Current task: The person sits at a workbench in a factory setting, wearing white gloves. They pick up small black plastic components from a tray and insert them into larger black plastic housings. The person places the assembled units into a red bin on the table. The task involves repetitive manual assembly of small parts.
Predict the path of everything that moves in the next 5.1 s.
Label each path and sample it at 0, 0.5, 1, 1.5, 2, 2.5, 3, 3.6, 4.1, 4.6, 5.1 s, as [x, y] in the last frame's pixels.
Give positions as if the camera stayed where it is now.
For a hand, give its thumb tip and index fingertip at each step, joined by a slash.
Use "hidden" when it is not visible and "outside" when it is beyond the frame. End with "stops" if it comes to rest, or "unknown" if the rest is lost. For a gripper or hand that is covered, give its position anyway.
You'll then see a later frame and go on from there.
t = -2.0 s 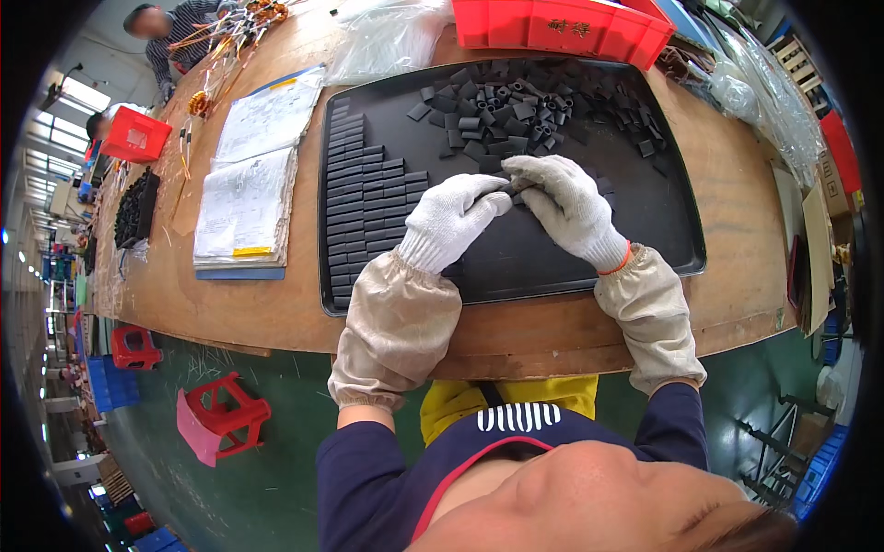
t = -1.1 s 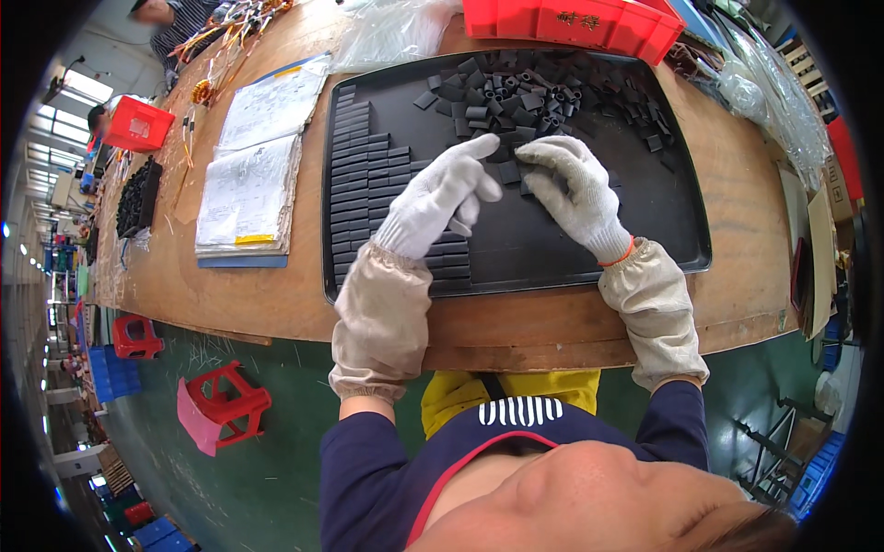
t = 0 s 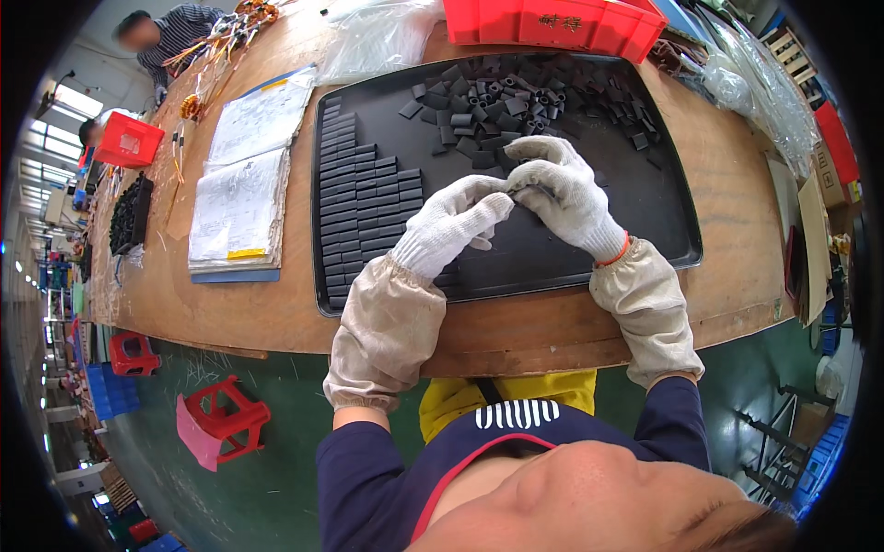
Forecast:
black plastic sleeve: [506, 192] [495, 183] [493, 184] [492, 185] [493, 191] [498, 191] [445, 214] hidden hidden hidden hidden
small black cylindrical core: hidden hidden [532, 178] [512, 173] [502, 191] hidden hidden hidden hidden hidden hidden
black plastic sleeve: hidden hidden hidden hidden hidden hidden hidden hidden [481, 216] [505, 182] [509, 189]
left hand: [505, 198]/[507, 191] [496, 188]/[496, 175] [496, 191]/[494, 173] [492, 194]/[489, 173] [496, 202]/[492, 174] [500, 200]/[500, 182] [443, 222]/[439, 206] [465, 175]/[480, 175] [436, 153]/[495, 160] [477, 176]/[510, 177] [500, 195]/[512, 188]
right hand: [522, 194]/[514, 182] [540, 178]/[524, 163] [533, 187]/[536, 174] [519, 186]/[522, 172] [515, 202]/[513, 188] [514, 201]/[514, 185] [512, 192]/[509, 172] [512, 196]/[506, 171] [492, 237]/[483, 195] [517, 186]/[505, 175] [526, 187]/[511, 177]

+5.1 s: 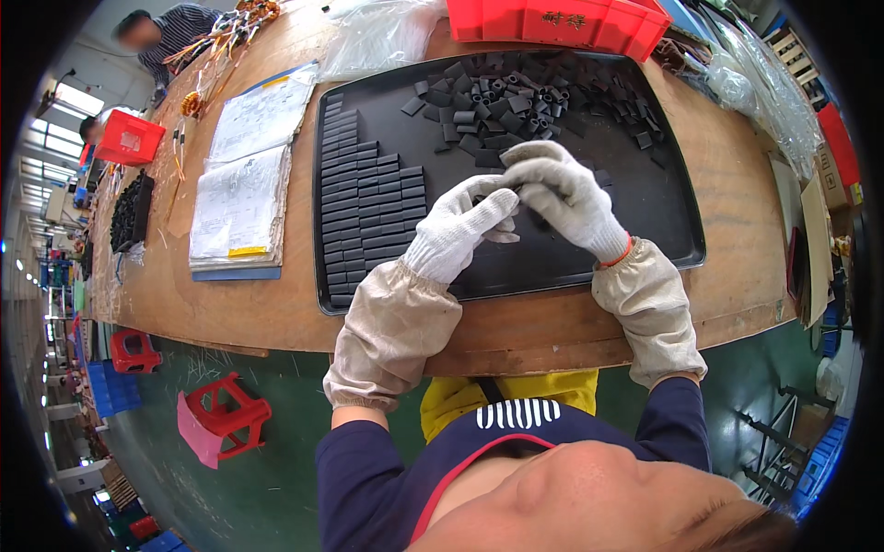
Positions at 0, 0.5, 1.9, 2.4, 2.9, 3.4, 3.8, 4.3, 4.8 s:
black plastic sleeve: [511, 188] [501, 174] [500, 184] [447, 202] [446, 208] hidden hidden hidden hidden
left hand: [503, 193]/[514, 186] [482, 179]/[498, 171] [495, 191]/[494, 174] [446, 207]/[439, 192] [441, 204]/[454, 196] [468, 196]/[475, 159] [472, 194]/[484, 178] [485, 197]/[481, 185] [498, 208]/[501, 194]
right hand: [529, 185]/[513, 175] [563, 151]/[562, 138] [519, 194]/[511, 176] [534, 162]/[527, 146] [559, 140]/[556, 125] [559, 156]/[547, 134] [554, 162]/[546, 138] [512, 195]/[501, 181] [517, 205]/[501, 183]

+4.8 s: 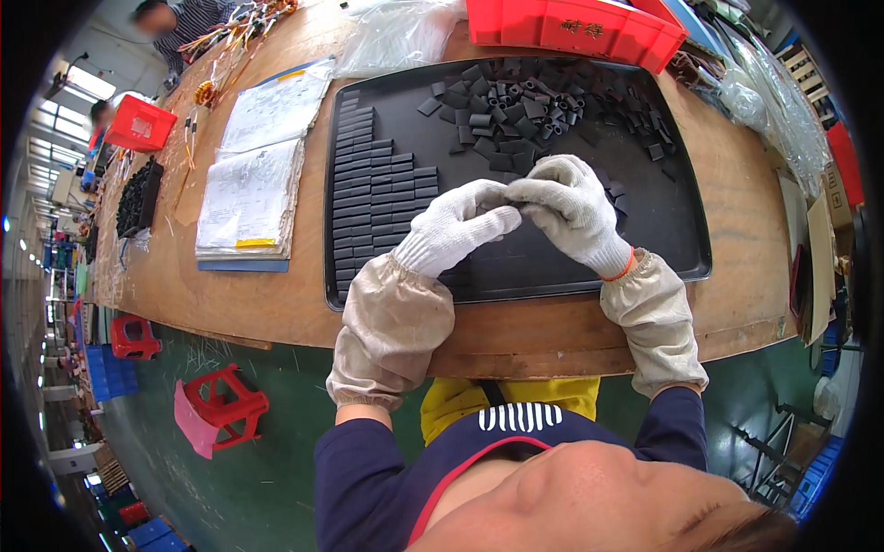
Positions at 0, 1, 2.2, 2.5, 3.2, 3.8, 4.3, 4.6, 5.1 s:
black plastic sleeve: [508, 199] [493, 189] [451, 199] stops
black plastic sleeve: hidden hidden hidden [477, 182] [476, 178] [479, 178] [490, 205] [489, 224] [485, 257]
small black cylindrical core: hidden hidden hidden [553, 136] [505, 165] [490, 176] hidden hidden hidden
left hand: [512, 212]/[515, 198] [495, 201]/[496, 181] [435, 223]/[422, 210] [466, 185]/[465, 185] [479, 195]/[468, 149] [481, 192]/[471, 153] [496, 222]/[500, 185] [483, 296]/[505, 275] [477, 288]/[503, 275]
right hand: [530, 210]/[516, 188] [524, 208]/[518, 183] [527, 197]/[521, 178] [559, 147]/[558, 128] [512, 176]/[511, 153] [507, 193]/[498, 173] [559, 121]/[560, 103] stops

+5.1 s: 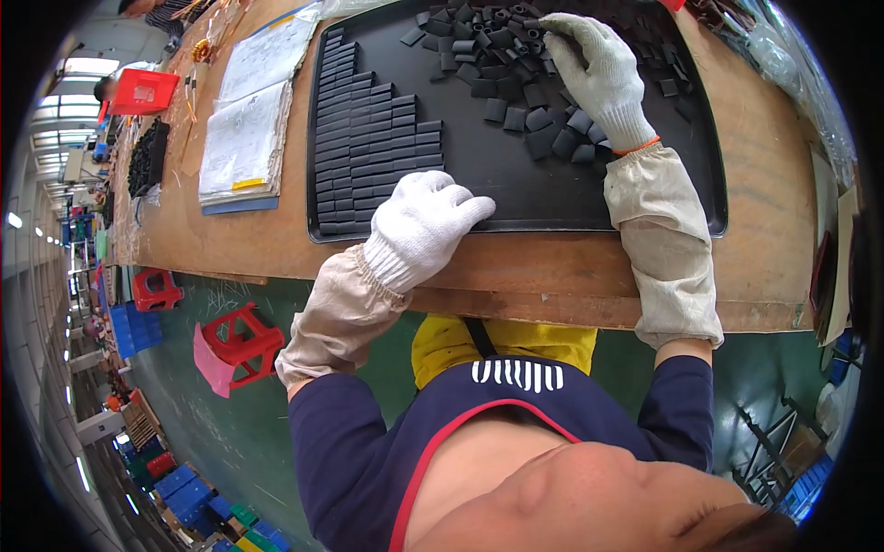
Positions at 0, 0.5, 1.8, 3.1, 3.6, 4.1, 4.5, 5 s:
black plastic sleeve: [460, 186] [457, 219] stops
left hand: [456, 220]/[483, 207] [441, 209]/[434, 158] [510, 30]/outside [519, 42]/[497, 24] [538, 33]/[550, 36] [508, 48]/[520, 50] [518, 77]/[529, 72] [510, 105]/[515, 100]
right hand: [551, 39]/[546, 21] [547, 45]/[540, 28] [536, 53]/[528, 40] [550, 52]/[541, 39] [535, 78]/[526, 54] [555, 64]/[537, 51] [578, 56]/[561, 47] [558, 78]/[542, 68]

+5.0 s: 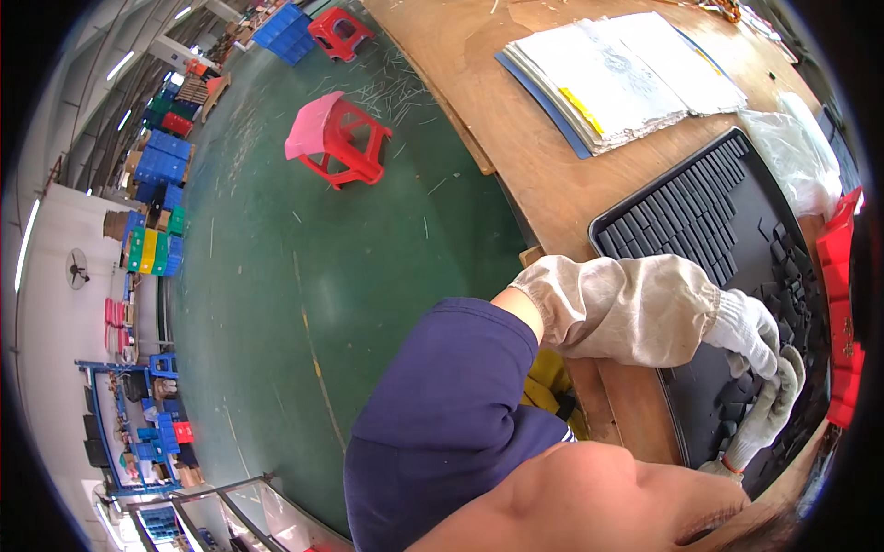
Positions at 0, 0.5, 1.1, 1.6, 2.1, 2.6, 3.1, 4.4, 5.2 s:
black plastic sleeve: hidden [785, 321] [779, 326] [773, 349] [771, 351] [718, 368] [683, 362] hidden [683, 366]
black plastic sleeve: hidden hidden hidden hidden hidden hidden hidden [771, 363] [787, 331]
left hand: [765, 376]/[761, 365] [778, 316]/[774, 310] [768, 321]/[774, 311] [760, 348]/[764, 341] [765, 350]/[764, 346] [786, 291]/[787, 296] [787, 293]/[787, 307] [763, 352]/[754, 351] [779, 318]/[774, 318]
right hand: [775, 378]/[778, 361] [804, 372]/[812, 363] [793, 366]/[799, 358] [776, 360]/[780, 345] [762, 364]/[776, 351] [710, 379]/[719, 364] [678, 377]/[683, 364] [761, 364]/[771, 364] [777, 370]/[785, 361]

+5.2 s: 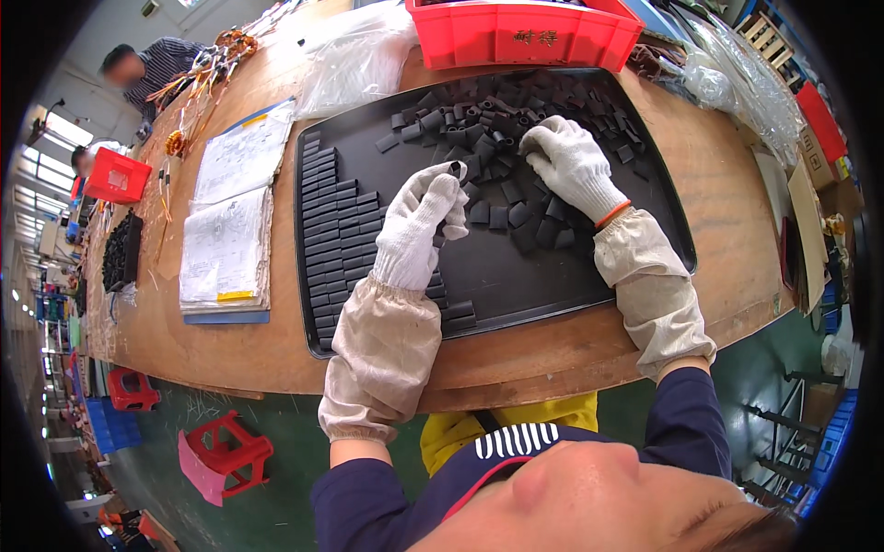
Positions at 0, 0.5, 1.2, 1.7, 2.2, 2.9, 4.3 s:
black plastic sleeve: [457, 170] [469, 174] [477, 187] [482, 194] [459, 294] stops
black plastic sleeve: hidden hidden hidden hidden hidden [466, 230] [486, 196]
left hand: [445, 175]/[457, 171] [459, 184]/[464, 171] [473, 194]/[473, 184] [481, 200]/[478, 190] [414, 165]/[440, 159] [440, 173]/[480, 173] [476, 199]/[486, 195]
right hand: [533, 157]/[527, 144] [539, 160]/[532, 145] [495, 194]/[490, 179] [494, 197]/[486, 179] [483, 293]/[468, 283] [483, 231]/[467, 204] [498, 197]/[487, 186]

